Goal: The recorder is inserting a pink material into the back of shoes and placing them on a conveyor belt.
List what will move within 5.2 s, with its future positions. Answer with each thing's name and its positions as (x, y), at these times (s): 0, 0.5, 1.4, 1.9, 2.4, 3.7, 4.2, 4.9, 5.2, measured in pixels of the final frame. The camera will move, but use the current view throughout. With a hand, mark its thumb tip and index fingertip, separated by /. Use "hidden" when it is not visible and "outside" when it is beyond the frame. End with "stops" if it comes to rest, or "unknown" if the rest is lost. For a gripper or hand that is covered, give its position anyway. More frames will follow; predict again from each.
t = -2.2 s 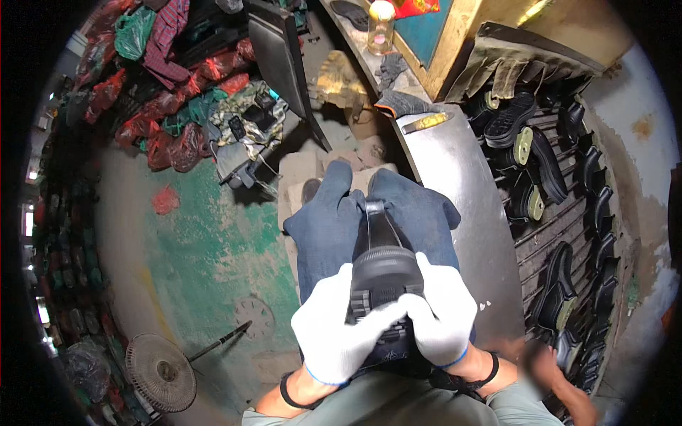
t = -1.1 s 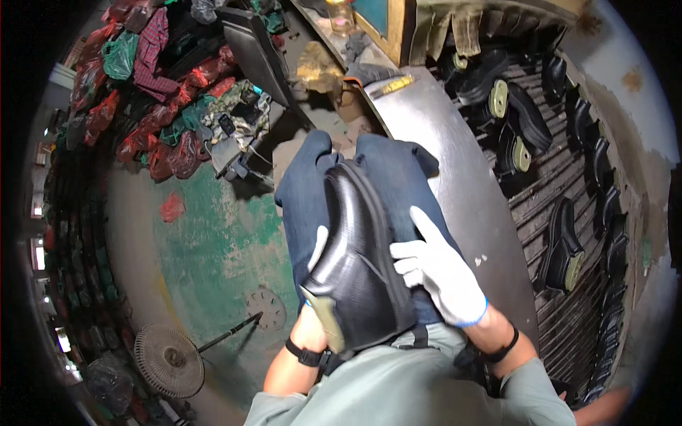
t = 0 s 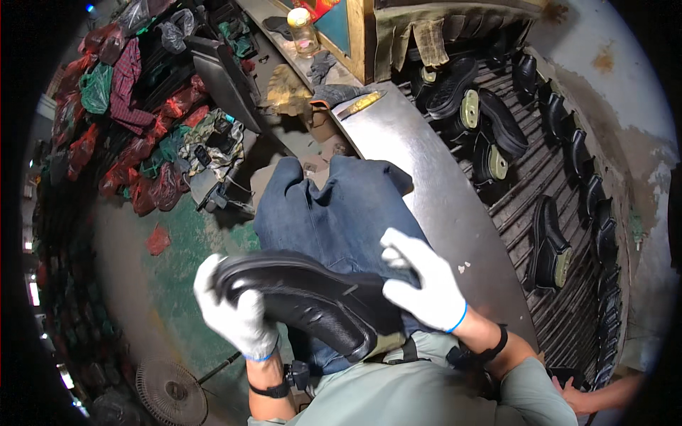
black leather shoe on a last: (309, 300) (353, 270) (357, 264) (354, 261) (358, 260) (357, 251) (363, 250) (363, 246) (492, 272)
yellow-handled knife: (360, 104) (360, 111) (410, 259) (367, 281) (369, 264) (365, 271) (402, 232) (389, 134) (392, 129)
left hand: (254, 292)/(213, 257) (363, 353)/(323, 308) (383, 310)/(320, 257) (387, 302)/(321, 251) (388, 302)/(322, 245) (390, 303)/(319, 244) (388, 300)/(317, 239) (372, 262)/(326, 222) (441, 291)/(494, 271)
right hand: (386, 287)/(389, 237) (370, 109)/(366, 104) (430, 204)/(426, 234) (419, 220)/(409, 259) (416, 197)/(407, 238) (414, 213)/(397, 257) (431, 152)/(434, 195) (404, 156)/(416, 136) (534, 246)/(487, 229)

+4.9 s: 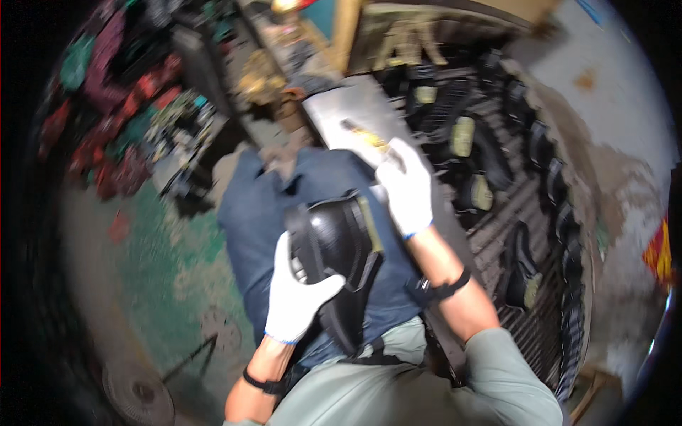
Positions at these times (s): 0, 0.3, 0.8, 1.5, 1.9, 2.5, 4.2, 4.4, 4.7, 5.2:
black leather shoe on a last: (336, 261) (480, 300) (525, 226) (515, 229) stops
black leather shoe on a last: (474, 190) (474, 190) (480, 186) (487, 182) (508, 195) (359, 223) (304, 211) (327, 230) (303, 217) (297, 195)
black rubber sole: (491, 154) (491, 154) (491, 154) (330, 255) (323, 257) (288, 203) (332, 229) (366, 303) (330, 268) (310, 218)
left hand: (346, 280)/(297, 232) (418, 318)/(474, 309) (500, 213)/(517, 175) (315, 233)/(297, 180) (302, 202)/(301, 174) (232, 146)/(292, 127) (347, 304)/(366, 289) (357, 318)/(371, 295) (337, 303)/(321, 268) (309, 247)/(284, 210)
right hand: (383, 166)/(397, 145) (507, 273)/(465, 255) (529, 251)/(534, 220) (488, 200)/(485, 189) (526, 246)/(476, 188) (369, 321)/(406, 223) (328, 185)/(307, 177) (405, 339)/(371, 318) (366, 304)/(330, 274) (340, 244)/(331, 206)

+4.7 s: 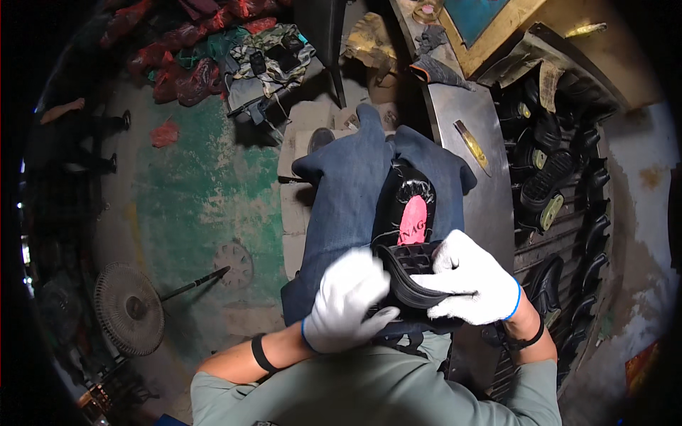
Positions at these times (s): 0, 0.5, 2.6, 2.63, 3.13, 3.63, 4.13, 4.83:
black leather shoe on a last: (407, 218) (401, 193) (359, 265) (358, 266) (406, 277) (548, 277) (545, 284) (545, 284)
black rubber sole: (410, 275) (410, 215) (351, 211) (352, 214) (420, 221) (536, 268) (537, 272) (540, 280)
black leather shoe on a last: (543, 211) (543, 211) (543, 211) (543, 211) (543, 211) (543, 211) (545, 213) (528, 253)
black rubber sole: (546, 180) (546, 180) (546, 180) (546, 180) (546, 180) (546, 180) (457, 260) (400, 260)
left hand: (395, 306)/(399, 271) (396, 246)/(387, 201) (370, 252)/(342, 184) (362, 248)/(337, 184) (388, 222)/(386, 185) (526, 247)/(545, 216) (399, 342)/(405, 334) (410, 218)/(421, 174)
right hand: (432, 321)/(416, 285) (425, 255)/(427, 213) (364, 336)/(386, 236) (359, 346)/(374, 250) (407, 356)/(436, 270) (544, 291)/(559, 273) (522, 225)/(535, 215) (511, 299)/(492, 252)

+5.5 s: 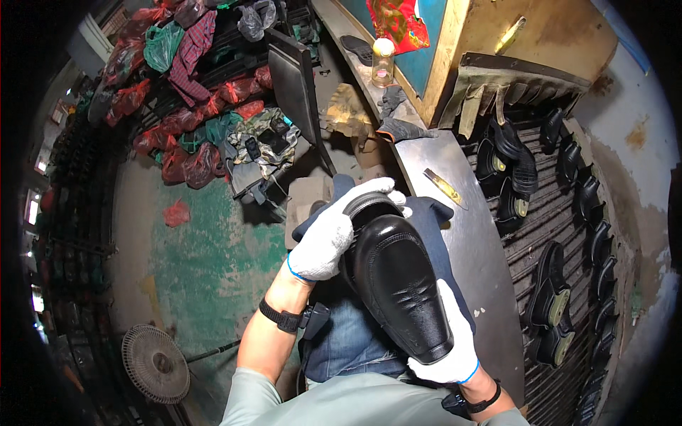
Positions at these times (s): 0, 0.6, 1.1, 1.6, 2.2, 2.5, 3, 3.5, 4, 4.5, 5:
black leather shoe on a last: (400, 282) (399, 278) (396, 260) (387, 272) (374, 251) (376, 249) (373, 230) (369, 233) (324, 270) (407, 316) (351, 291)
black rubber sole: (368, 210) (374, 210) (387, 242) (420, 325) (387, 296) (384, 299) (376, 252) (368, 270) (361, 294) (372, 313) (387, 292)
left hand: (350, 215)/(390, 182) (356, 240)/(398, 187) (395, 352)/(434, 338) (390, 352)/(411, 336) (368, 343)/(380, 306) (373, 310)/(369, 276) (370, 269)/(347, 240) (385, 289)/(343, 251) (316, 316)/(285, 274) (352, 309)/(353, 268) (358, 295)/(384, 288)
right hand: (406, 360)/(438, 287) (403, 345)/(429, 278) (411, 304)/(424, 218) (442, 351)/(418, 308) (416, 353)/(392, 316) (403, 312)/(399, 280) (400, 271)/(403, 236) (382, 291)/(399, 253) (411, 320)/(413, 284) (446, 315)/(404, 301) (418, 280)/(405, 262)

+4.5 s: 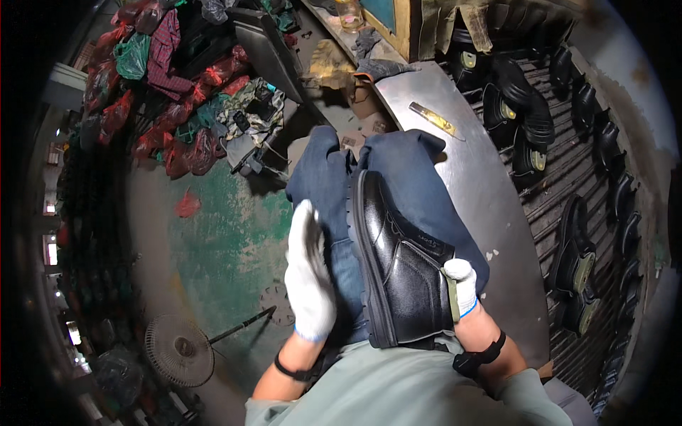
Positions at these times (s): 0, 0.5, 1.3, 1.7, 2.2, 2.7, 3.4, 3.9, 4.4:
black leather shoe on a last: (405, 266) (344, 242) (370, 241) (417, 253) (571, 223) (566, 229) stops
black rubber sole: (368, 266) (381, 242) (331, 193) (365, 251) (552, 218) stops
black leather shoe on a last: (530, 158) (530, 158) (530, 158) (530, 158) (532, 157) (534, 157) (517, 194) (416, 204) (384, 223)
black rubber sole: (537, 118) (537, 118) (537, 118) (537, 118) (537, 118) (524, 211) (382, 244) (347, 167) (347, 150)
left hand: (327, 263)/(330, 219) (350, 249)/(376, 239) (358, 235)/(342, 187) (364, 158)/(389, 153) (546, 192)/(548, 154) (477, 312)/(481, 302) (359, 196)/(366, 172) (317, 141)/(342, 104) (320, 167)/(368, 123)
right hand: (447, 263)/(401, 251) (408, 226)/(396, 208) (395, 319)/(397, 212) (454, 325)/(432, 237) (572, 246)/(579, 224) (538, 172)/(520, 156) (531, 238)/(498, 198) (421, 295)/(457, 202) (399, 309)/(434, 226)

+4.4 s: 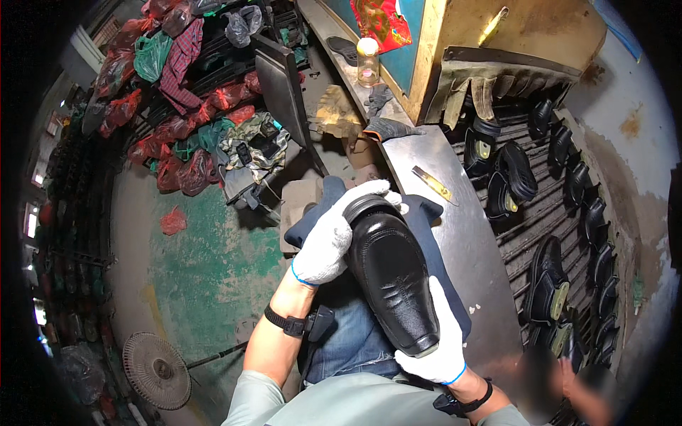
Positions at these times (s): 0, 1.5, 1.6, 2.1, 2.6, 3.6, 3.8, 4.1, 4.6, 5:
black leather shoe on a last: (392, 279) (388, 272) (374, 263) (368, 249) (369, 241) (404, 305) (407, 300) (371, 310) (363, 312) (562, 267)
black rubber sole: (364, 209) (401, 334) (384, 308) (370, 267) (371, 249) (372, 305) (378, 303) (360, 261) (372, 274) (551, 257)
left hand: (347, 226)/(387, 185) (394, 349)/(414, 333) (390, 346)/(406, 326) (368, 300)/(353, 271) (363, 281)/(344, 263) (345, 304)/(342, 263) (355, 261)/(349, 244) (351, 298)/(328, 244) (336, 263)/(334, 254) (489, 289)/(499, 253)
right hand: (394, 355)/(431, 282) (422, 372)/(398, 349) (409, 346)/(388, 318) (395, 304)/(391, 271) (393, 279)/(396, 249) (442, 299)/(402, 294) (445, 294)/(404, 290) (404, 348)/(411, 255) (376, 363)/(380, 299) (553, 300)/(575, 263)

